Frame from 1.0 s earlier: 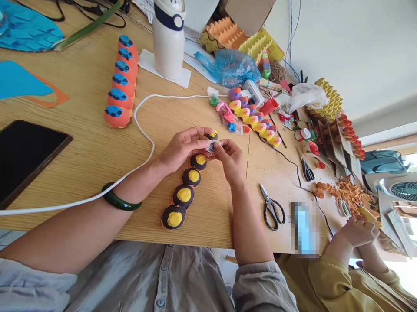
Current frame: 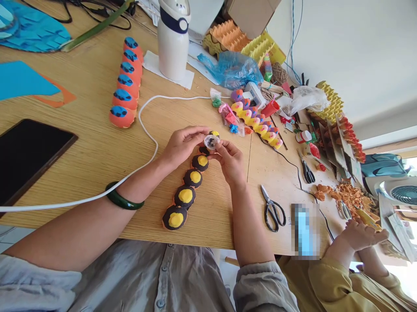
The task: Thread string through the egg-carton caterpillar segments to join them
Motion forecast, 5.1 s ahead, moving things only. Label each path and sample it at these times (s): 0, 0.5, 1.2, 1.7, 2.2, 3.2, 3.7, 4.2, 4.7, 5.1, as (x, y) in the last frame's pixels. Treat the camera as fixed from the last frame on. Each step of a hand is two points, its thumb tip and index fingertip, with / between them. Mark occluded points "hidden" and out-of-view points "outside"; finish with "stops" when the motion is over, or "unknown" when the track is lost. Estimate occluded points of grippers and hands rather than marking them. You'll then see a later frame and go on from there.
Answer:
small clear plastic bag: (211, 142) (217, 142) (216, 140) (217, 142) (216, 142) (215, 139) (215, 141) (204, 147) (205, 146) (250, 123)
left hand: (210, 134)/(211, 132) (217, 140)/(217, 139) (215, 138)/(208, 139) (216, 138)/(209, 136) (216, 138)/(213, 139) (208, 133)/(205, 136) (210, 133)/(206, 136) (211, 136)/(207, 143) (211, 136)/(208, 142) (204, 125)/(203, 139)
right hand: (217, 142)/(216, 144) (219, 141)/(216, 143) (217, 142)/(217, 145) (226, 138)/(226, 145) (220, 140)/(218, 146) (212, 142)/(214, 146) (218, 140)/(218, 153) (205, 148)/(205, 154) (209, 145)/(209, 156) (248, 112)/(248, 126)

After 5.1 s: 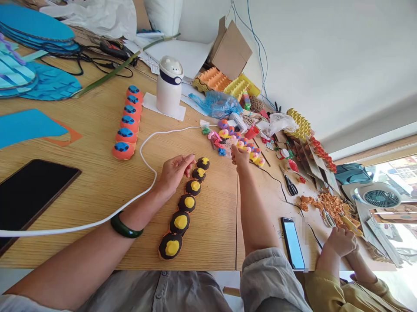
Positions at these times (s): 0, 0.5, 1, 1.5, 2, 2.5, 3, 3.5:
small piece of dark clay: (194, 162) (215, 157) (205, 165) (211, 163) (199, 158) (200, 160) (201, 163) (203, 164)
left hand: (196, 154)/(195, 164) (200, 159)/(197, 169) (207, 165)/(201, 175) (200, 158)/(202, 168) (200, 157)/(201, 160) (202, 158)/(204, 165) (203, 160)/(209, 166) (205, 162)/(209, 168)
right hand: (232, 140)/(233, 150) (213, 159)/(214, 152) (209, 165)/(204, 158) (216, 164)/(208, 156) (225, 168)/(212, 151) (214, 173)/(216, 151) (214, 167)/(211, 154) (209, 165)/(205, 157)

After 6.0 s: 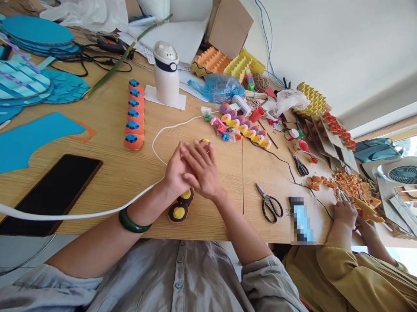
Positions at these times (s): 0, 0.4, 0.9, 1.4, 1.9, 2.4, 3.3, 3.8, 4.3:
egg-carton caterpillar with dark brown and yellow segments: (190, 185) (190, 185) (200, 176) stops
small piece of dark clay: hidden (171, 165) (187, 163) (202, 161) (217, 158) (214, 158) stops
left hand: (191, 141)/(210, 145) (180, 157)/(183, 153) (193, 158)/(194, 154) (196, 140)/(210, 143) (197, 149)/(201, 148) (199, 152)/(202, 148) (203, 149)/(203, 149) (202, 147)/(202, 149) (198, 146)/(200, 147)
right hand: (179, 172)/(180, 148) (228, 150)/(217, 154) (222, 156)/(214, 163) (203, 163)/(202, 156) (217, 159)/(218, 157) (214, 160)/(213, 157) stops

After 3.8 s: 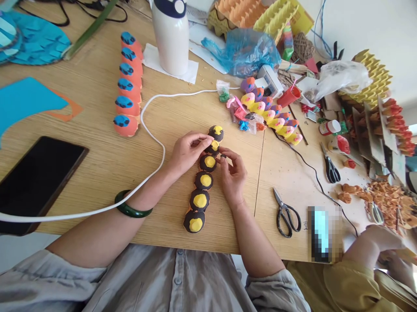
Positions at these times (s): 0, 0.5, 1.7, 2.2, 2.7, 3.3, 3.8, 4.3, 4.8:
left hand: (213, 139)/(213, 140) (208, 138)/(210, 137) (220, 158)/(223, 155) (221, 158)/(222, 156) (220, 156)/(222, 155) (221, 157)/(220, 158) (221, 157)/(219, 161) (221, 162)/(224, 157) (208, 140)/(213, 141)
right hand: (222, 159)/(222, 153) (224, 158)/(224, 154) (221, 164)/(224, 158) (221, 165)/(221, 162) (220, 167)/(220, 159) (218, 166)/(221, 158) (218, 166)/(220, 160) (220, 165)/(220, 163) (228, 158)/(226, 155)

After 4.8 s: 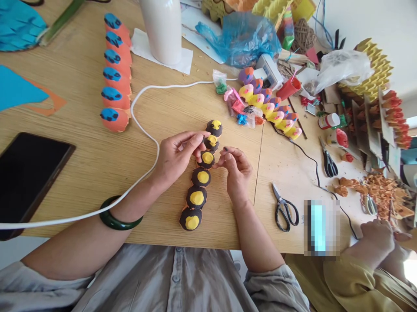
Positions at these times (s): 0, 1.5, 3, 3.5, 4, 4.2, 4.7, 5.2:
small piece of dark clay: (225, 150) (221, 156) (217, 148) (219, 156) (218, 152) (220, 154) (217, 151) (217, 148)
left hand: (204, 135)/(210, 136) (220, 160)/(223, 154) (215, 150)/(218, 146) (222, 154)/(221, 155) (215, 148)/(219, 151) (220, 154)/(221, 154) (214, 148)/(218, 151) (212, 145)/(216, 149)
right hand: (226, 154)/(224, 151) (223, 153)/(218, 168) (228, 151)/(219, 157) (220, 154)/(215, 166) (223, 152)/(213, 165) (222, 153)/(214, 167) (222, 152)/(218, 160) (226, 149)/(220, 159)

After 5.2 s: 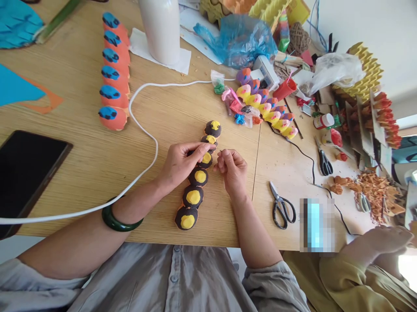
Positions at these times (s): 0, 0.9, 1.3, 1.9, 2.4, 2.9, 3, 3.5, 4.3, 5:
small piece of dark clay: (216, 146) (219, 152) (219, 151) (219, 153) (217, 152) (217, 152) (217, 152) (215, 151) (216, 153) (217, 154)
left hand: (211, 143)/(215, 147) (218, 151)/(219, 149) (218, 151)/(219, 149) (220, 153)/(220, 150) (217, 150)/(218, 150) (217, 150)/(217, 151) (217, 149)/(216, 151) (215, 147)/(215, 150) (215, 153)/(218, 154) (218, 154)/(218, 154)
right hand: (225, 147)/(219, 157) (222, 148)/(215, 160) (222, 149)/(214, 159) (222, 149)/(216, 162) (229, 147)/(217, 158) (225, 148)/(217, 157) (228, 147)/(218, 156) (217, 156)/(218, 150) (218, 153)/(218, 153) (221, 154)/(217, 154)

